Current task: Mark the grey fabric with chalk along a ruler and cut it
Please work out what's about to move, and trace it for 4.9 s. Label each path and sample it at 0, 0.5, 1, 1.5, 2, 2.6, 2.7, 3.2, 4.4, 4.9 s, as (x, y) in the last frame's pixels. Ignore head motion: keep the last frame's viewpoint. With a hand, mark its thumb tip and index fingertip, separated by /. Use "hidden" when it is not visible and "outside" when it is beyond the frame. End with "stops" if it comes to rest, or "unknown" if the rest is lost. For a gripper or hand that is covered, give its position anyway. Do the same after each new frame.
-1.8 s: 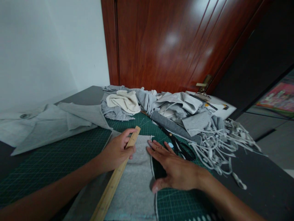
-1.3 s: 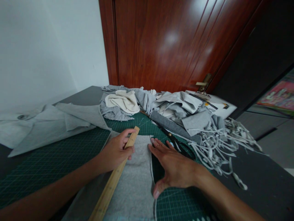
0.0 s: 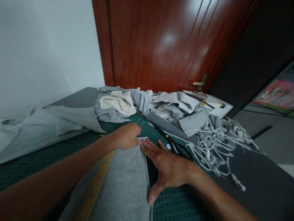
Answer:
left hand: (138, 140)/(138, 138) (140, 137)/(141, 135) (141, 137)/(144, 134) (142, 136)/(142, 135) (141, 134)/(140, 131) (141, 133)/(140, 131) stops
right hand: (150, 214)/(140, 145) (150, 211)/(139, 146) (149, 213)/(139, 146) (149, 214)/(139, 146) (151, 216)/(137, 145) (151, 214)/(137, 142) (152, 213)/(137, 143) (153, 210)/(136, 138) (154, 205)/(136, 138) (153, 209)/(138, 135)

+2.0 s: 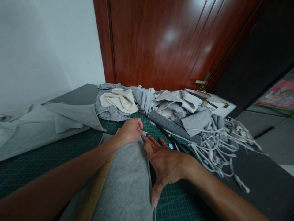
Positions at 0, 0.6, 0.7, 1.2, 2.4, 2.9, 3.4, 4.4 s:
wooden ruler: (101, 176) (101, 176) (101, 176) (101, 176) (101, 176) (101, 176) (101, 176) (108, 171)
left hand: (143, 133)/(142, 130) (143, 132)/(142, 130) (143, 132)/(142, 131) (142, 131)/(142, 131) (142, 132)/(142, 131) (141, 131)/(142, 131) (124, 144)/(122, 138) (129, 135)/(124, 132)
right hand: (155, 219)/(139, 144) (155, 217)/(139, 141) (156, 216)/(139, 143) (157, 212)/(138, 138) (157, 207)/(137, 137) (156, 211)/(140, 134) (155, 212)/(141, 135) (154, 212)/(142, 135)

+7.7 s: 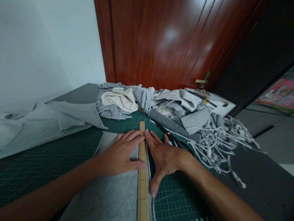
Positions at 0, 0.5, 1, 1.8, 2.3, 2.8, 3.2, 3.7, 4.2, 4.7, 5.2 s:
light blue tailor's chalk: (170, 144) (170, 144) (170, 144) (170, 144) (170, 144) (171, 144) (172, 144) (162, 163) (141, 202) (147, 199) (152, 219)
left hand: (144, 166)/(147, 138) (146, 178)/(148, 137) (146, 179)/(148, 138) (144, 178)/(148, 140) (143, 181)/(148, 140) (146, 187)/(149, 141) (145, 187)/(148, 141) (146, 187)/(149, 141) (142, 179)/(148, 141) stops
right hand: (153, 201)/(142, 133) (151, 202)/(143, 132) (151, 202)/(143, 132) (166, 144)/(161, 133) (173, 146)/(170, 144) (174, 145)/(169, 146) (178, 145)/(171, 145) (174, 148)/(172, 148) (136, 218)/(142, 212) (149, 214)/(150, 208) outside

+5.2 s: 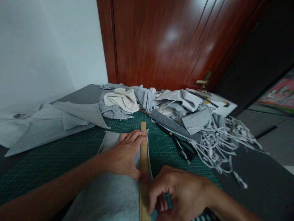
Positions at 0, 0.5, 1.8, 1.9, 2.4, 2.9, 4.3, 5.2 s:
light blue tailor's chalk: (154, 215) (152, 214) (154, 215) (154, 215) (154, 216) (154, 217) (153, 216) (152, 195)
right hand: outside outside outside/(155, 220) outside/(155, 220) outside outside outside (154, 204)/(151, 198)

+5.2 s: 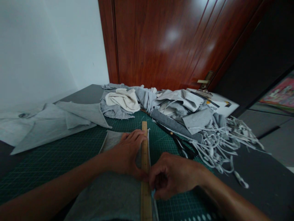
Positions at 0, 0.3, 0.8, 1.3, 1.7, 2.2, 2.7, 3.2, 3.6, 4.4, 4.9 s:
light blue tailor's chalk: (153, 193) (151, 184) (149, 170) (149, 176) (150, 176) (150, 169) (152, 165) (151, 168) (152, 168) (151, 168) (149, 169)
right hand: (155, 202)/(152, 196) (153, 192)/(149, 188) (150, 175)/(149, 172) (153, 181)/(147, 173) (149, 192)/(151, 176) (151, 174)/(150, 173) (156, 169)/(149, 168) (150, 174)/(148, 169) (149, 174)/(149, 171) (152, 165)/(147, 172) (149, 173)/(146, 173)

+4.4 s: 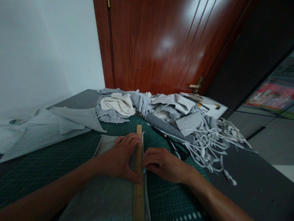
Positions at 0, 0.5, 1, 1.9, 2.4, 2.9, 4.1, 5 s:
light blue tailor's chalk: (144, 171) (142, 171) (144, 170) (141, 174) (146, 173) (146, 172) (143, 154) (142, 151)
right hand: (146, 167)/(140, 174) (142, 176)/(139, 176) (143, 175)/(139, 173) (142, 177)/(139, 177) (146, 175)/(146, 178) (146, 176)/(145, 174) (142, 158)/(143, 157) (141, 163)/(141, 149)

